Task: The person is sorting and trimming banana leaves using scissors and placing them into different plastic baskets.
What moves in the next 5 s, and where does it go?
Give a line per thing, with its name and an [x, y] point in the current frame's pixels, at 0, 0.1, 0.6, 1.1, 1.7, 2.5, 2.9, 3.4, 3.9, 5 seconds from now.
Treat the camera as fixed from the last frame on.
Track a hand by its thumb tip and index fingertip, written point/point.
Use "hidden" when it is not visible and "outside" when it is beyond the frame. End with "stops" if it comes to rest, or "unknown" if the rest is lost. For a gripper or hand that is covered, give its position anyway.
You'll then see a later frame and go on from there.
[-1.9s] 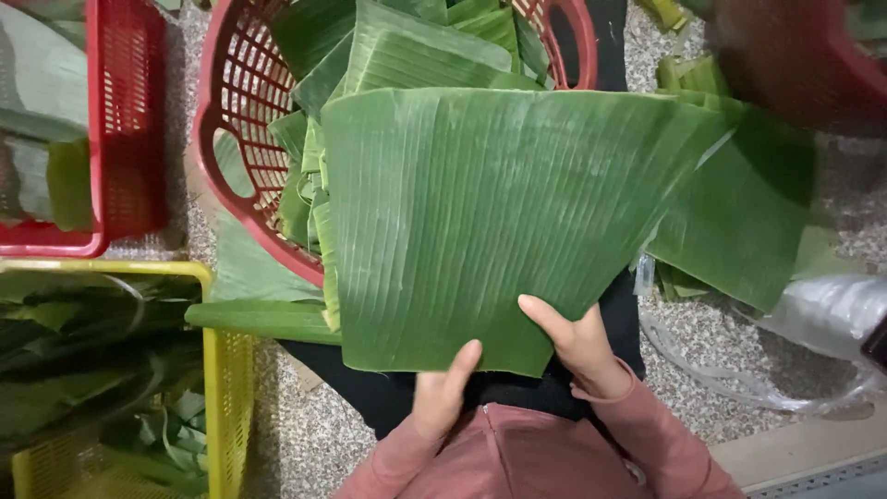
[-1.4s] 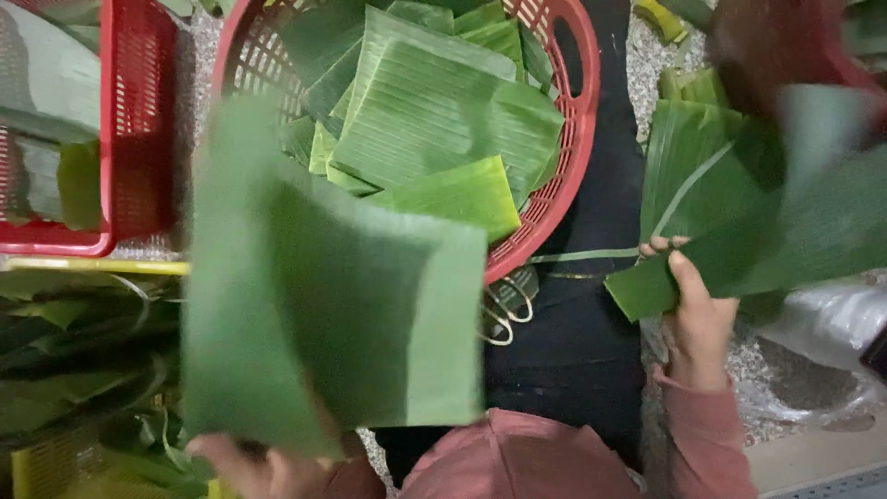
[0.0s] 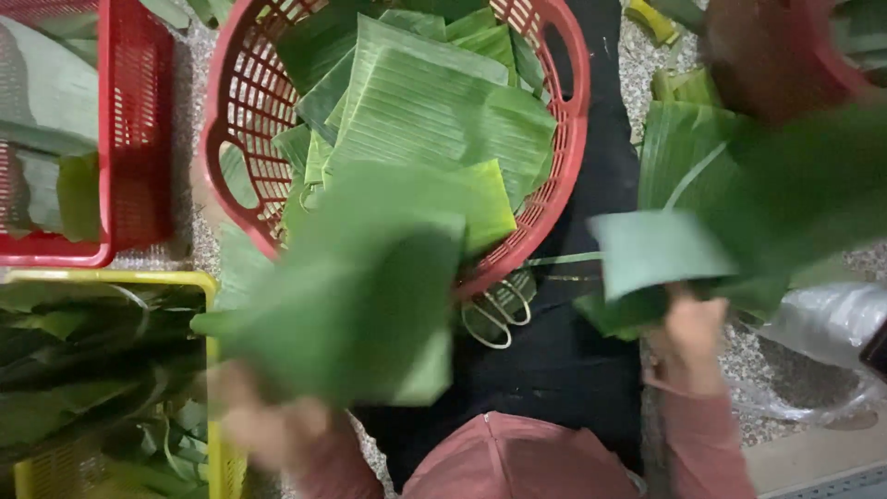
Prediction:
large dark green banana leaf stack: [748, 229] [762, 245] [447, 232] [473, 238] [485, 236] [579, 216] [549, 233] [482, 244] [717, 197] [668, 194]
left hand: [287, 365]/[266, 324] [190, 422]/[181, 353] [476, 345]/[464, 316] [452, 344]/[435, 314] [450, 355]/[434, 315] [422, 363]/[410, 345] [449, 356]/[432, 316] [482, 349]/[469, 321] [370, 398]/[352, 382] [415, 396]/[447, 379]
right hand: [641, 273]/[631, 269] [676, 272]/[676, 253] [562, 290]/[530, 268] [530, 303]/[535, 279] [571, 283]/[539, 282] [558, 283]/[575, 257] [573, 281]/[542, 281] [518, 313]/[516, 286] [618, 254]/[638, 235] [580, 268]/[584, 248]

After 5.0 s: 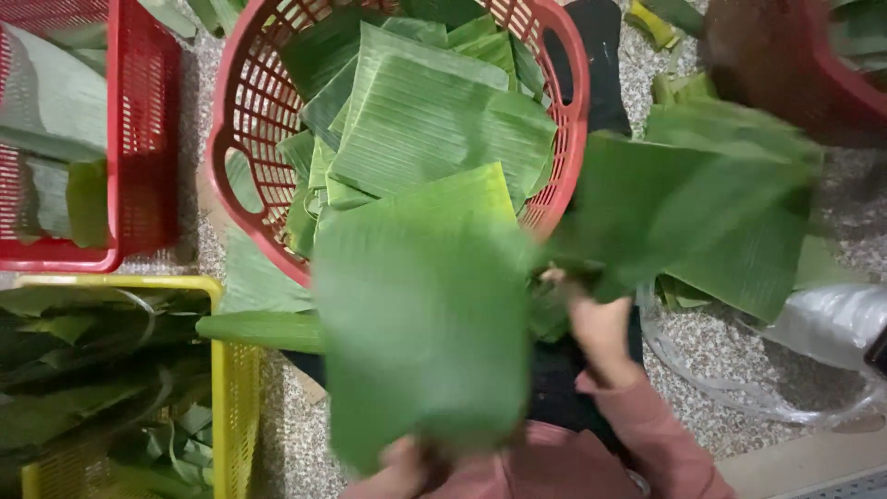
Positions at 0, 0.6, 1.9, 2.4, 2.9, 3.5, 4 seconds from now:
large dark green banana leaf stack: [665, 208] [585, 283] [386, 429] [398, 430] [401, 429] [379, 416] [402, 413]
small dark green banana leaf piece: hidden [404, 253] [361, 214] stops
gold-handled scissors: hidden hidden [546, 389] [506, 400] [503, 402] [528, 379] [503, 395]
left hand: [414, 406]/[447, 389] [391, 333]/[460, 305] [391, 422]/[414, 420] [407, 432]/[424, 442] [415, 433]/[426, 451] [386, 428]/[405, 438] [412, 428]/[427, 433]
right hand: [579, 280]/[583, 260] [460, 381]/[452, 368] [563, 432]/[519, 376] [504, 447]/[486, 396] [495, 437]/[484, 405] [538, 416]/[502, 382] [498, 437]/[483, 401]

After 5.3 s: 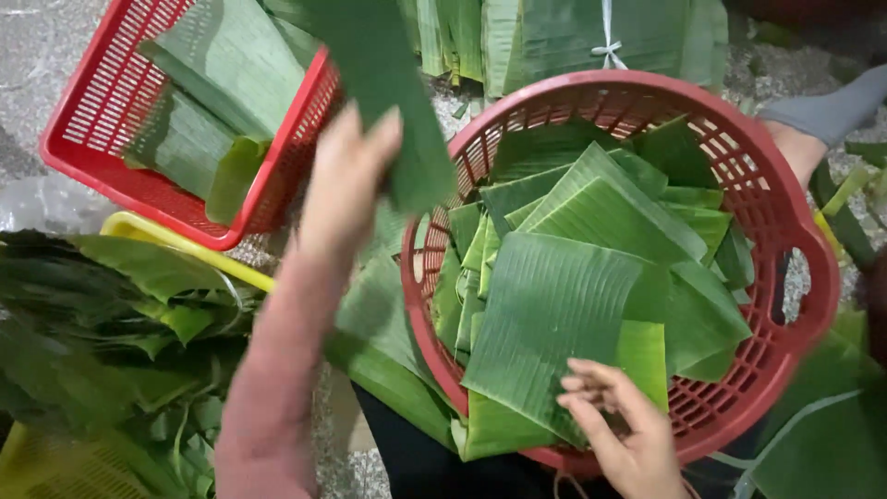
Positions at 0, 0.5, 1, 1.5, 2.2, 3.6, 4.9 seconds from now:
small dark green banana leaf piece: [552, 326] [552, 326] [581, 312] [637, 331] [677, 403] [598, 420] [659, 448]
left hand: [403, 124]/[414, 110] [423, 147]/[423, 122] [528, 327]/[498, 257] [538, 332]/[527, 299] [607, 474]/[637, 449] outside outside
right hand: [572, 409]/[572, 367] [660, 433]/[651, 410] [637, 493]/[626, 472] outside/[579, 491] outside/[589, 488] [655, 496]/[664, 479] [622, 498]/[629, 484]

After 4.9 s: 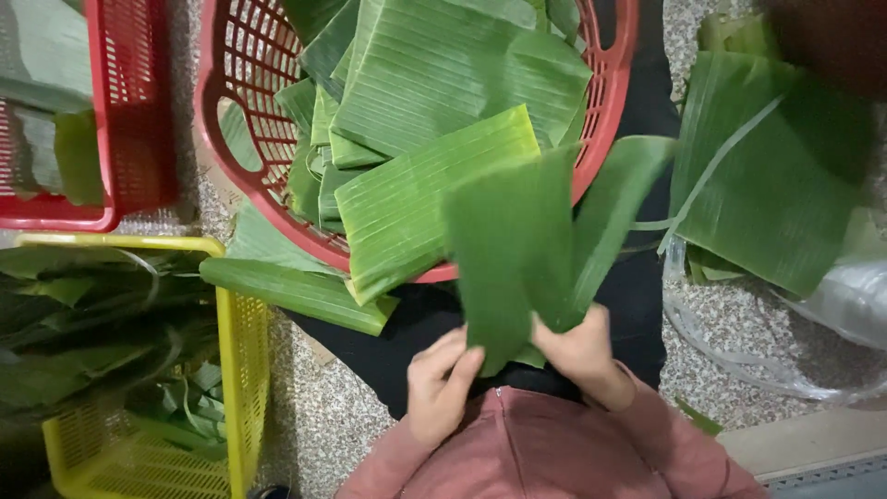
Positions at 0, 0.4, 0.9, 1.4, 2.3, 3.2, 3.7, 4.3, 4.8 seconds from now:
small dark green banana leaf piece: [534, 256] [523, 278] [552, 262] [704, 253] [475, 214] [643, 263] [551, 245] [566, 238] [541, 231]
curled light green banana leaf: [297, 292] [297, 292] [297, 292] [297, 292] [390, 328] [438, 373] [425, 262] [342, 249] [430, 244]
left hand: [475, 361]/[484, 347] [481, 355]/[483, 343] [502, 343]/[495, 344] [383, 326]/[333, 322] outside/[438, 467] [375, 393]/[372, 336] [440, 348]/[440, 315] [445, 343]/[452, 307] [496, 352]/[488, 317]
right hand: [534, 315]/[541, 302] [558, 311]/[532, 294] [531, 325]/[535, 305] [664, 251]/[668, 230] [439, 372]/[420, 317] [569, 296]/[561, 326] [523, 312]/[524, 316] [541, 283]/[515, 279] [517, 317]/[507, 286]

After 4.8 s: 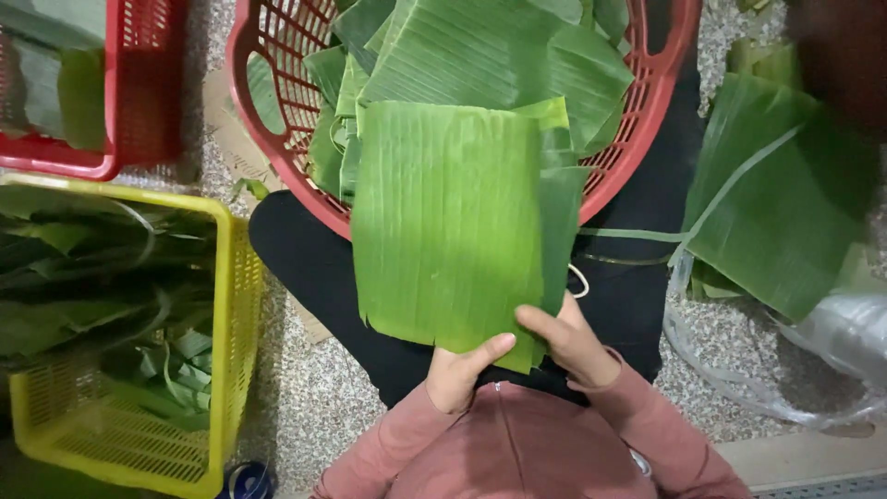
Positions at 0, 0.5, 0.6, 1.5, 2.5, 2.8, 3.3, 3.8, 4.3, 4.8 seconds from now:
small dark green banana leaf piece: [561, 229] [597, 229] [595, 228] hidden hidden hidden hidden hidden hidden hidden
curled light green banana leaf: [449, 229] [479, 229] [481, 232] [517, 240] [415, 235] [515, 240] [503, 265] [495, 277] [537, 291] [558, 291]
left hand: [506, 344]/[500, 309] [481, 324]/[456, 286] [485, 325]/[462, 292] [500, 370]/[488, 308] [422, 350]/[422, 313] [508, 351]/[504, 310] [471, 325]/[474, 324] [459, 378]/[463, 371] [507, 342]/[521, 342] [512, 338]/[500, 347]
right hand: [528, 311]/[519, 280] [521, 305]/[532, 294] [523, 301]/[535, 295] [524, 321]/[535, 279] [710, 278]/[723, 270] [529, 324]/[530, 282] [524, 338]/[526, 286] [560, 304]/[563, 287] [571, 306]/[546, 283] [532, 337]/[532, 308]

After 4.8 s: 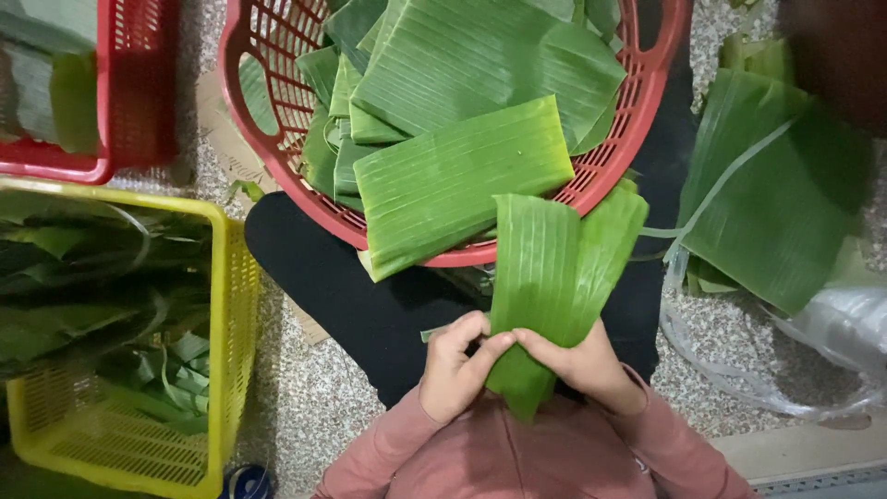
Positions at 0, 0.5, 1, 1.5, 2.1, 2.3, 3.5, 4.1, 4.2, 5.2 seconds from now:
curled light green banana leaf: [552, 291] [745, 292] [408, 314] [414, 349] [418, 360] [422, 358] [156, 411] stops
folded yellow-edged banana leaf: [460, 183] [460, 183] [460, 183] [460, 183] [460, 183] [460, 183] [460, 183] [462, 178] [448, 188] [484, 235]
gold-handled scissors: [523, 295] [523, 295] [523, 295] [524, 293] [483, 364] [465, 367] [511, 296] [471, 331] [471, 331] hidden
left hand: [506, 340]/[494, 349] [399, 335]/[371, 297] [426, 339]/[455, 298] [402, 349]/[425, 342] [392, 350]/[420, 363] [401, 354]/[429, 359] [78, 416]/[89, 422] [267, 336]/[266, 321] [391, 318]/[365, 290] [384, 288]/[379, 278]
right hand: [526, 338]/[526, 309] [653, 277]/[677, 256] [447, 406]/[433, 394] [526, 302]/[530, 267] [507, 390]/[487, 345] [491, 393]/[473, 351] [533, 305]/[538, 274] [431, 247]/[419, 209] [423, 253]/[412, 243] [528, 274]/[527, 290]

